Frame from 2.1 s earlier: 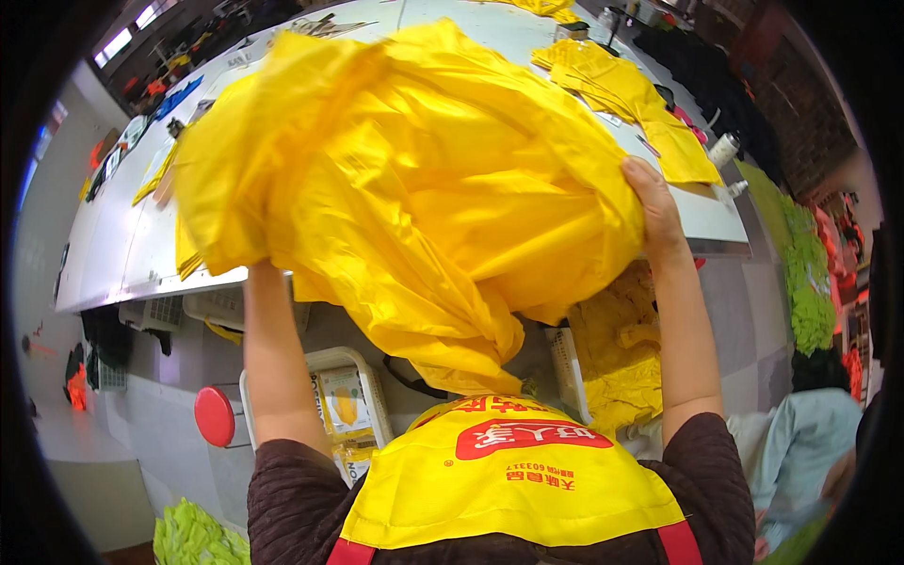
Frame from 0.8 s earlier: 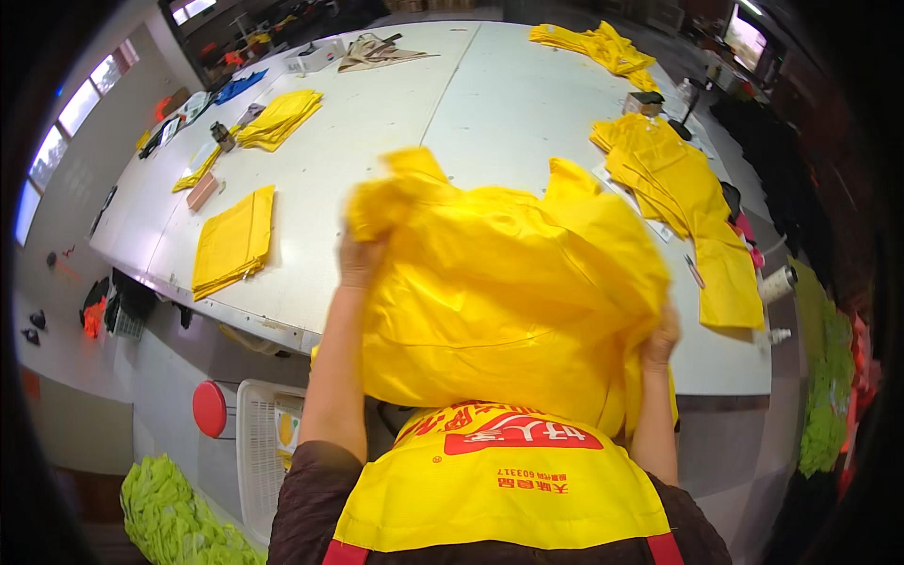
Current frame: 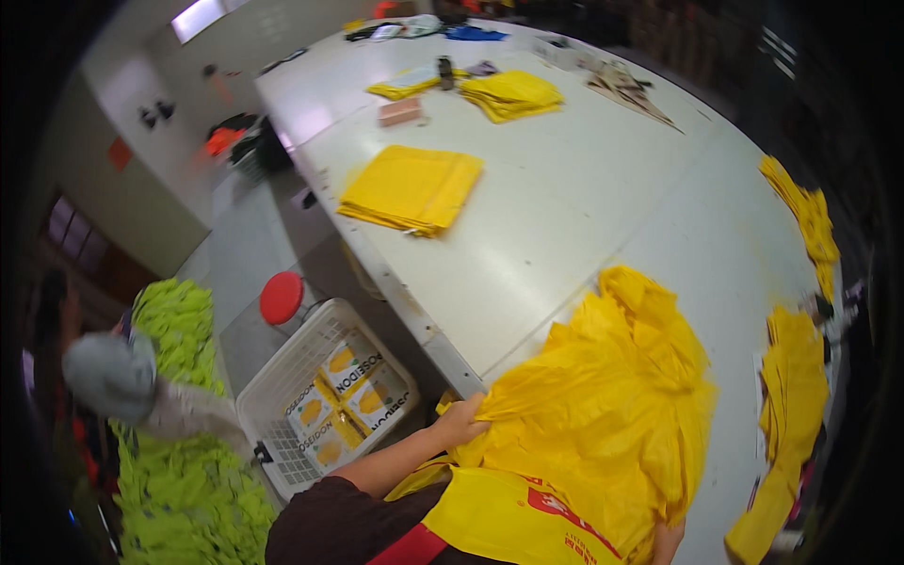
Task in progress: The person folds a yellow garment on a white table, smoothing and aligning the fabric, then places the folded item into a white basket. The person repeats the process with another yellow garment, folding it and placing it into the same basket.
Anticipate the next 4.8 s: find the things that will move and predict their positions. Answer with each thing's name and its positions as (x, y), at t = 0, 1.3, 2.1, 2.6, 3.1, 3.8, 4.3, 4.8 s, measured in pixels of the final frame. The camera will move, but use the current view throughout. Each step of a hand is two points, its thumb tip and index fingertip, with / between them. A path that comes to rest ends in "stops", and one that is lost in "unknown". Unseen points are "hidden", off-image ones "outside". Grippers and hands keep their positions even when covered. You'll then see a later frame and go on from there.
yellow hooded jacket: (600, 410) (629, 382) (640, 382) (610, 399) (614, 403) (620, 415) (622, 416) (615, 412)
left hand: (486, 423)/(482, 401) (615, 377)/(625, 354) (618, 367)/(624, 340) (579, 417)/(587, 422) (600, 430)/(598, 436) (586, 377)/(593, 364) (594, 364)/(602, 355) (605, 344)/(610, 329)
right hand: (659, 508)/(675, 493) (795, 487)/(835, 457) (783, 332)/(774, 318) (649, 459)/(651, 437) (592, 448)/(600, 431) (669, 444)/(675, 436) (691, 455)/(713, 437) (672, 453)/(679, 460)

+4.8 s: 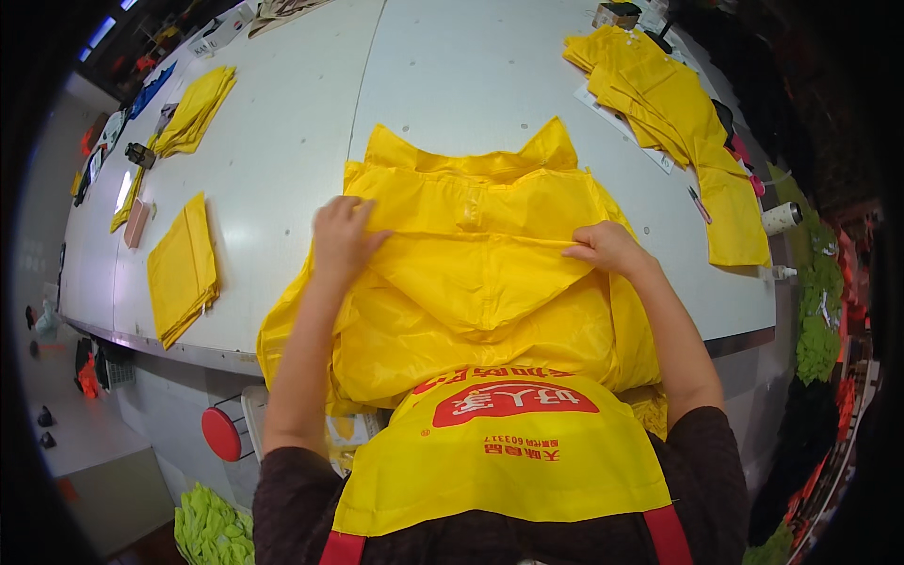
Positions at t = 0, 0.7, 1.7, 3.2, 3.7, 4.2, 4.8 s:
yellow hooded jacket: (466, 275) (485, 268) (468, 262) (504, 267) (516, 251) (470, 254) (441, 260)
pink thread snips: (699, 205) (699, 205) (699, 205) (699, 205) (699, 205) (689, 192) (459, 208)
left hand: (391, 233)/(381, 217) (478, 327)/(480, 284) (444, 274)/(432, 255) (415, 200)/(416, 194) (432, 213)/(426, 217) (446, 220)/(442, 216) (433, 224)/(431, 216)
right hand: (569, 253)/(586, 251) (592, 196)/(597, 190) (609, 182)/(606, 177) (422, 181)/(428, 181) (685, 194)/(688, 180) (678, 199)/(677, 196) (471, 221)/(471, 229)

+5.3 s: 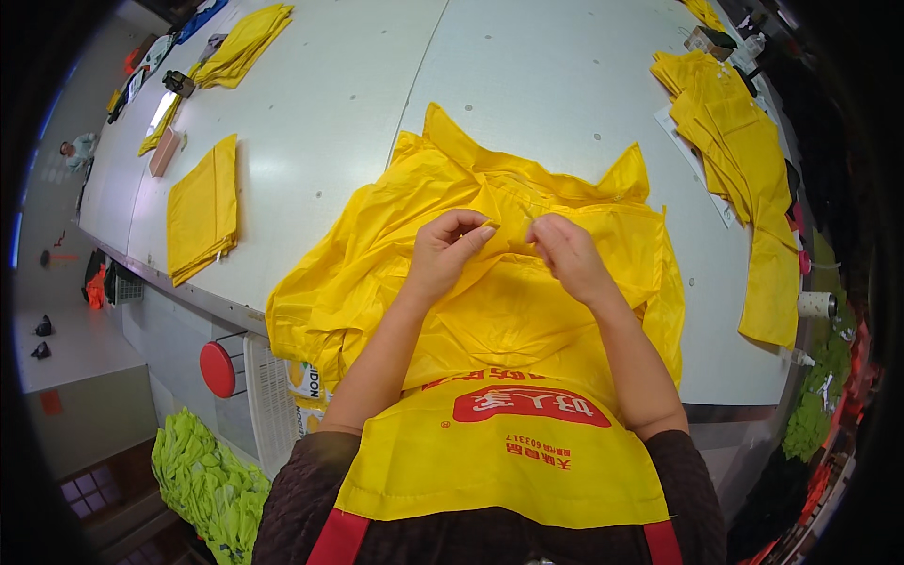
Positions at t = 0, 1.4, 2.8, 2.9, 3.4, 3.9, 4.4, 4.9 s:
yellow hooded jacket: (487, 275) (467, 262) (483, 275) (488, 276) (498, 275) (515, 271) (530, 272) (526, 269)
pink thread snips: (531, 234) (717, 299) stops
left hand: (486, 232)/(486, 224) (558, 312)/(565, 293) (422, 231)/(408, 210) (441, 244)/(436, 216) (492, 280)/(499, 241) (523, 299)/(518, 250) (520, 296)/(513, 242) (502, 308)/(502, 271)
right hand: (543, 226)/(535, 242) (630, 295)/(656, 279) (526, 269)/(535, 230) (527, 268)/(536, 229) (558, 221)/(561, 216) (528, 236)/(538, 217) (513, 280)/(528, 241) (530, 360)/(525, 336)

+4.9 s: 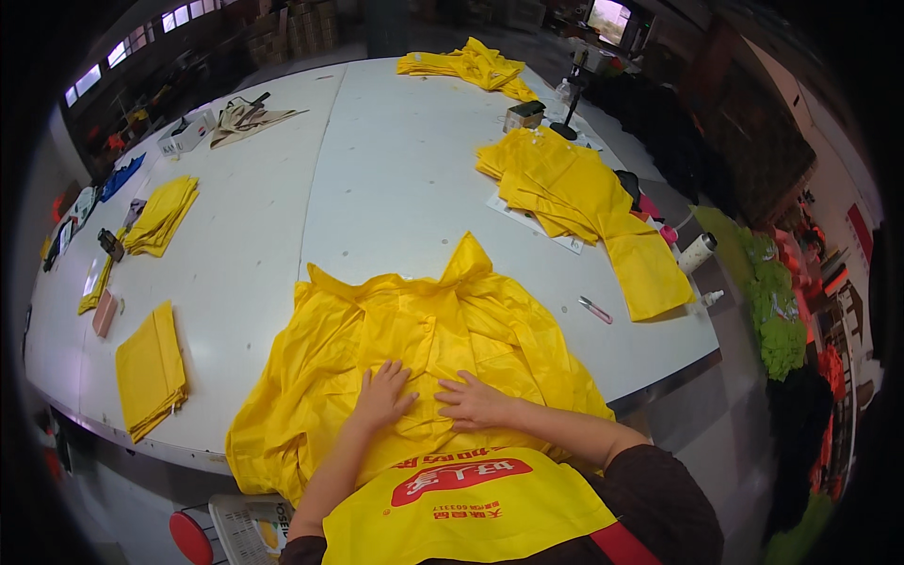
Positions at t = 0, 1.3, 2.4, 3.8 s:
yellow hooded jacket: (421, 360) (402, 374) (425, 371) (433, 378)
left hand: (415, 397)/(405, 370) (411, 391)/(408, 380) (403, 366)/(395, 363) (392, 339)/(391, 330)
right hand: (456, 428)/(442, 412) (426, 394)/(414, 373) (416, 369)/(413, 365) (396, 337)/(394, 332)

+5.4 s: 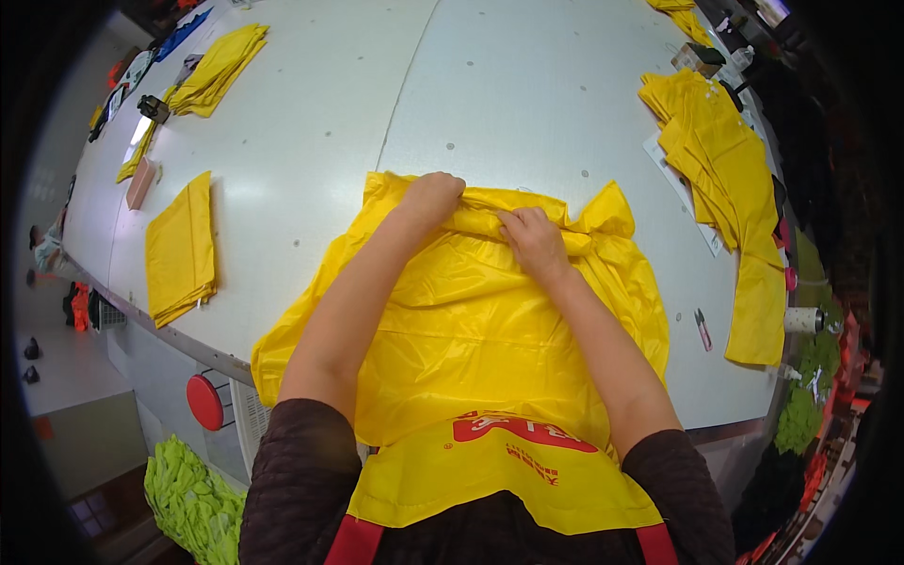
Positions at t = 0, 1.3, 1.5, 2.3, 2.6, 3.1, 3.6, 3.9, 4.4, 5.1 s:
yellow hooded jacket: (473, 304) (489, 305) (488, 308) (492, 320) (488, 313) (487, 311) (487, 310) (483, 311) (484, 315) (499, 314)
pink thread snips: (702, 329) (702, 329) (702, 329) (700, 324) (670, 266) (529, 216) (512, 216) (609, 192) (693, 343) (693, 343)
left hand: (457, 198)/(455, 194) (499, 220)/(494, 209) (501, 219)/(497, 210) (496, 214)/(491, 213) (496, 213)/(491, 211) (494, 212)/(490, 211) (491, 209)/(489, 209) (473, 195)/(474, 198) (482, 201)/(482, 202) (487, 212)/(482, 212)
right hand: (506, 231)/(505, 218) (509, 214)/(511, 208) (509, 215)/(510, 212) (697, 330)/(703, 328) (675, 251)/(667, 258) (533, 221)/(543, 220) (512, 221)/(522, 220) (616, 212)/(616, 204) (660, 397)/(661, 399) (588, 483)/(587, 481)

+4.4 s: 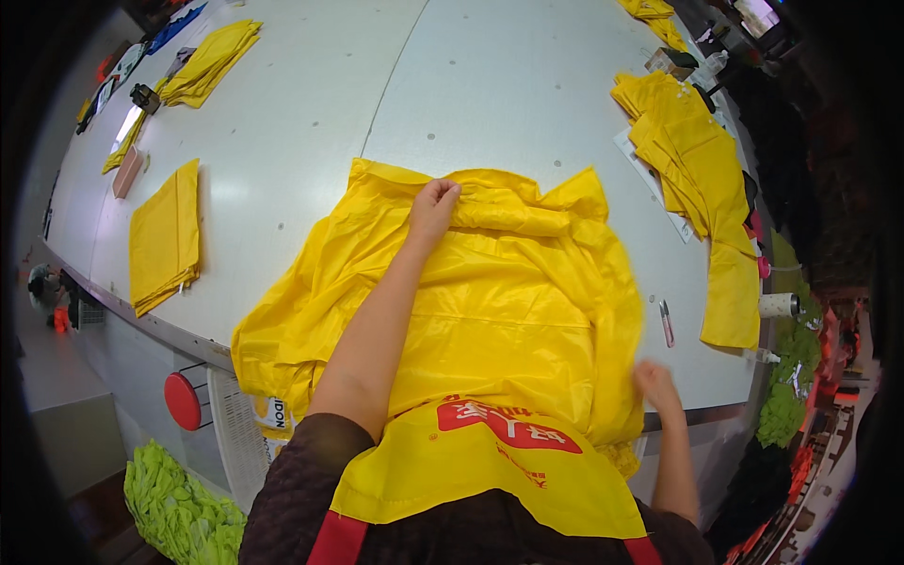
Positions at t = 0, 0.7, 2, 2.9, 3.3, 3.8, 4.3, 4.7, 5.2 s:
yellow hooded jacket: (459, 297) (474, 296) (428, 299) (436, 284) (434, 283) (432, 288) (401, 266) stops
left hand: (457, 187)/(457, 189) (461, 197)/(457, 198) (374, 188)/(378, 181) (462, 176)/(463, 172) (455, 174)/(454, 170) (484, 179)/(482, 172) (502, 194)/(494, 183) (522, 204)/(503, 187) (554, 218)/(549, 208)
right hand: (637, 377)/(638, 380) (571, 463)/(569, 463) (480, 219)/(486, 217) (493, 188)/(492, 183) (474, 200)/(479, 194) (485, 185)/(494, 186) (505, 181)/(507, 169) (562, 197)/(571, 193) (564, 203)/(570, 205)

